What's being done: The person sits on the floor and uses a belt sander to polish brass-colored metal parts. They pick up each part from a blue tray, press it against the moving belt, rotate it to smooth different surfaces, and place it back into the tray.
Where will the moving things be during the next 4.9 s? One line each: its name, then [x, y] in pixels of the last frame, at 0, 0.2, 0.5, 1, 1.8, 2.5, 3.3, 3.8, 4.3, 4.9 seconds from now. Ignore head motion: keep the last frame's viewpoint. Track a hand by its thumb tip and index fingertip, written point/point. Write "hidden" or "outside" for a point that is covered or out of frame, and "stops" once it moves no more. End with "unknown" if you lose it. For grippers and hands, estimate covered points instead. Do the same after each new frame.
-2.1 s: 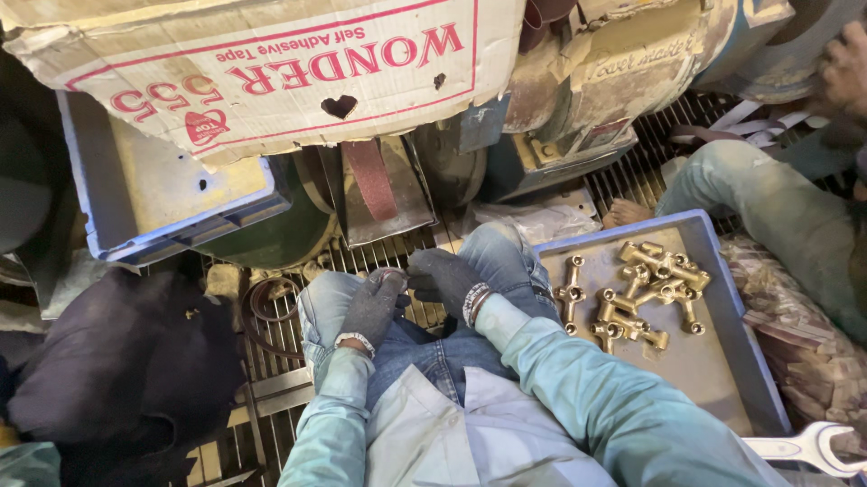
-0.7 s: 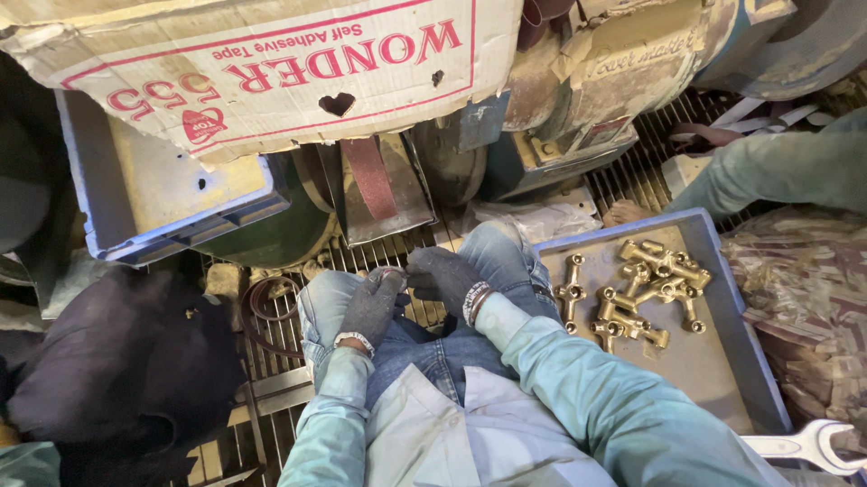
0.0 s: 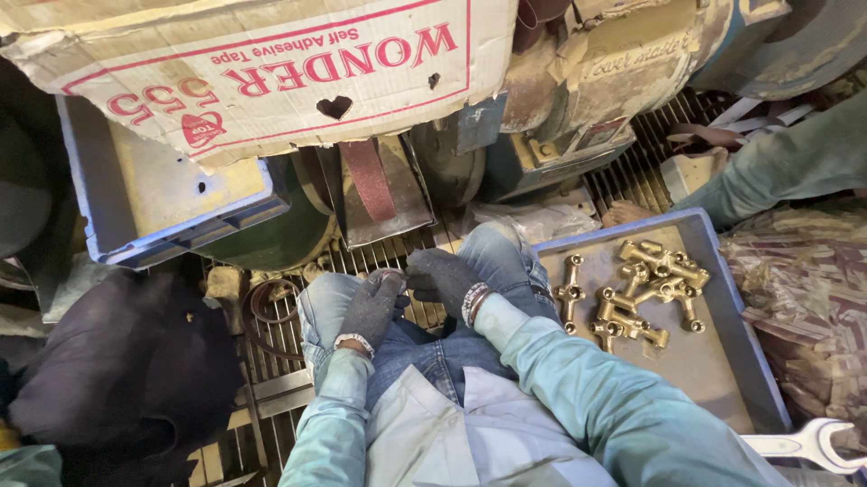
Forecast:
right hand: [417, 258]/[409, 260] [418, 257]/[410, 261] [418, 258]/[410, 261] [418, 256]/[409, 259] [418, 256]/[410, 260] [417, 256]/[408, 259] [410, 275]/[412, 274] [418, 274]/[413, 269] [419, 252]/[411, 258] [419, 255]/[412, 263]

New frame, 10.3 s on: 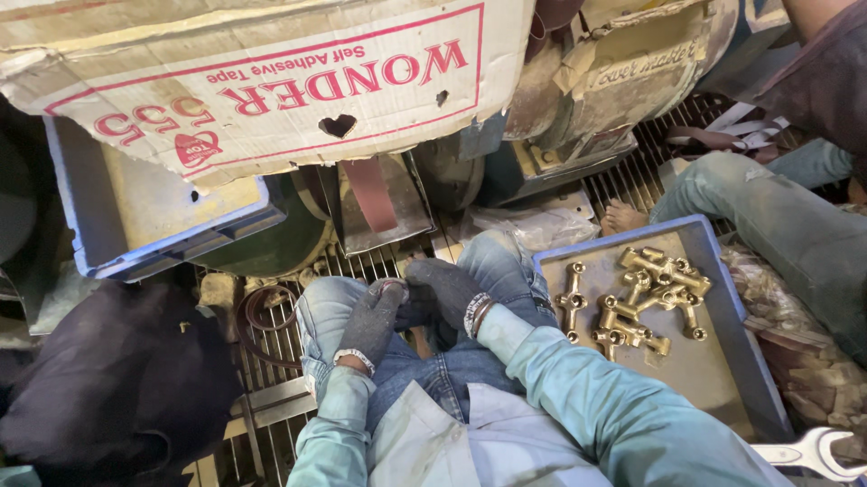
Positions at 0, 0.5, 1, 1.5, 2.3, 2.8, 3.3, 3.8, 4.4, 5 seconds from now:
right hand: [413, 266]/[407, 270] [415, 267]/[409, 270] [415, 267]/[409, 272] [415, 266]/[408, 271] [415, 266]/[407, 269] [415, 266]/[408, 268] [418, 268]/[411, 268] [417, 266]/[416, 276] [419, 278]/[415, 271] [570, 284]/[591, 269]

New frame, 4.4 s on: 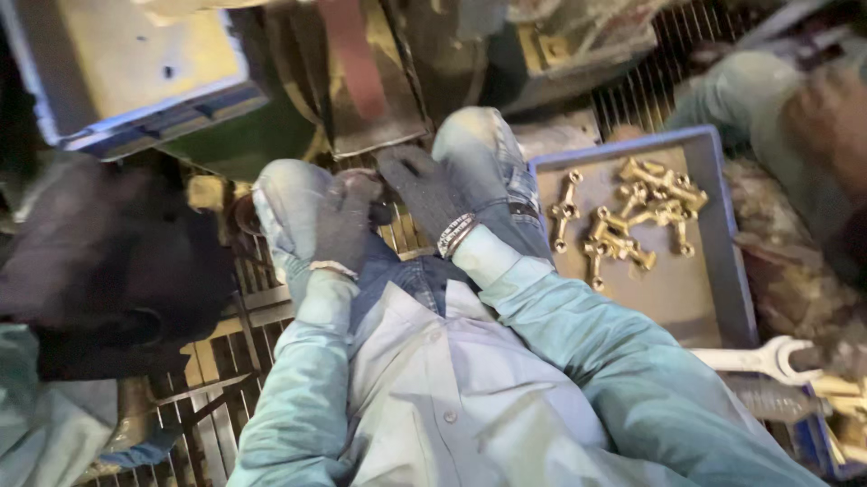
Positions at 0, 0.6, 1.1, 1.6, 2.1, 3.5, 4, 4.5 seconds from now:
brass cross-shaped tap fitting: [565, 212] [565, 212] [565, 219] [505, 170] [364, 144] [368, 127] stops
left hand: [364, 184]/[375, 181] [371, 172]/[384, 180] [370, 177]/[381, 175] [370, 151]/[394, 153] [310, 126]/[338, 150] [321, 118]/[335, 135] [325, 122]/[343, 138] [327, 123]/[338, 136]
right hand: [387, 169]/[384, 163] [559, 199]/[583, 185] [561, 204]/[576, 189] [526, 146]/[480, 130] [425, 129]/[408, 133] [396, 111]/[402, 126] [400, 116]/[404, 127] [408, 142]/[396, 140]

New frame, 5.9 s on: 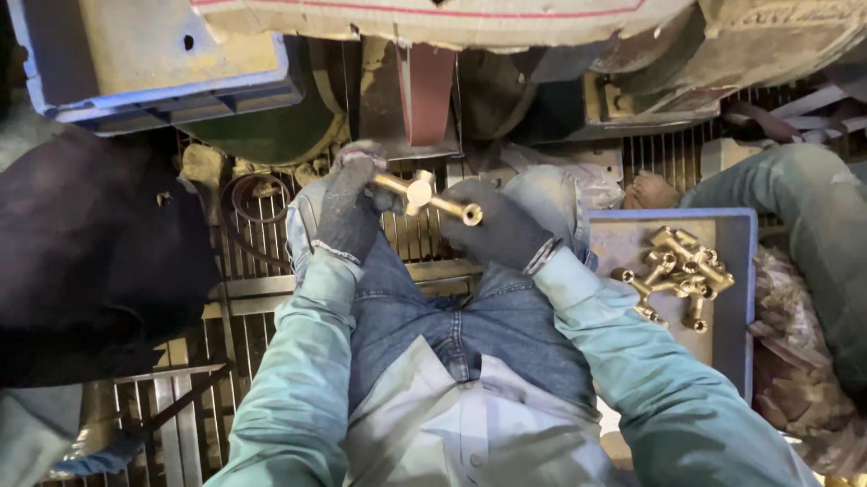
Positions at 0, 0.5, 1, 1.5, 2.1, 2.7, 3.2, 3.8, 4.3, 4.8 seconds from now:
brass cross-shaped tap fitting: [419, 193] [393, 229] [184, 72] [153, 18] stops
brass cross-shaped tap fitting: [642, 308] [642, 308] [642, 308] [642, 308] [642, 308] [629, 300] [637, 271] [628, 193] [467, 188] [484, 253]
left hand: [361, 163]/[370, 155] [337, 185]/[339, 172] [149, 105]/[185, 100] [415, 214]/[428, 221] [432, 220]/[438, 229] [426, 221]/[432, 230] [434, 216]/[439, 228] [433, 209]/[436, 223] [403, 203]/[437, 210] [438, 236]/[443, 215]
right hand: [446, 228]/[448, 200] [434, 258]/[433, 225] [437, 229]/[443, 212] [465, 200]/[466, 180] [588, 290]/[603, 281] [594, 305]/[598, 297] [640, 280]/[657, 267] [751, 212]/[758, 194] [558, 178]/[558, 140] [511, 215]/[472, 228]

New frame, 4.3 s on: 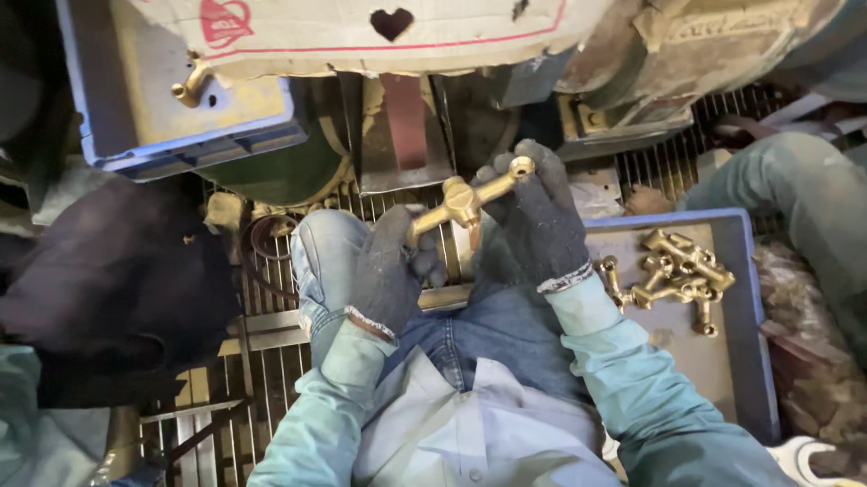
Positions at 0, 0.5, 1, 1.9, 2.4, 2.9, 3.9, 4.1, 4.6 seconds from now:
brass cross-shaped tap fitting: [462, 203] [493, 261] [428, 227] [436, 191] [438, 191] [438, 187] [429, 178] [429, 181] [437, 186]
left hand: [396, 208]/[426, 213] [428, 235]/[432, 217] [363, 202]/[393, 220] [378, 183]/[394, 211] [372, 179]/[396, 206] [372, 171]/[400, 193] [376, 180]/[399, 192] [381, 184]/[402, 194] [404, 196]/[417, 197]
right hand: [524, 175]/[522, 144] [493, 214]/[463, 232] [480, 233]/[462, 220] [485, 185]/[474, 192] [485, 186]/[474, 194] [482, 186]/[471, 190] [479, 178]/[473, 179] [476, 181]/[470, 179] [470, 189]/[471, 185]

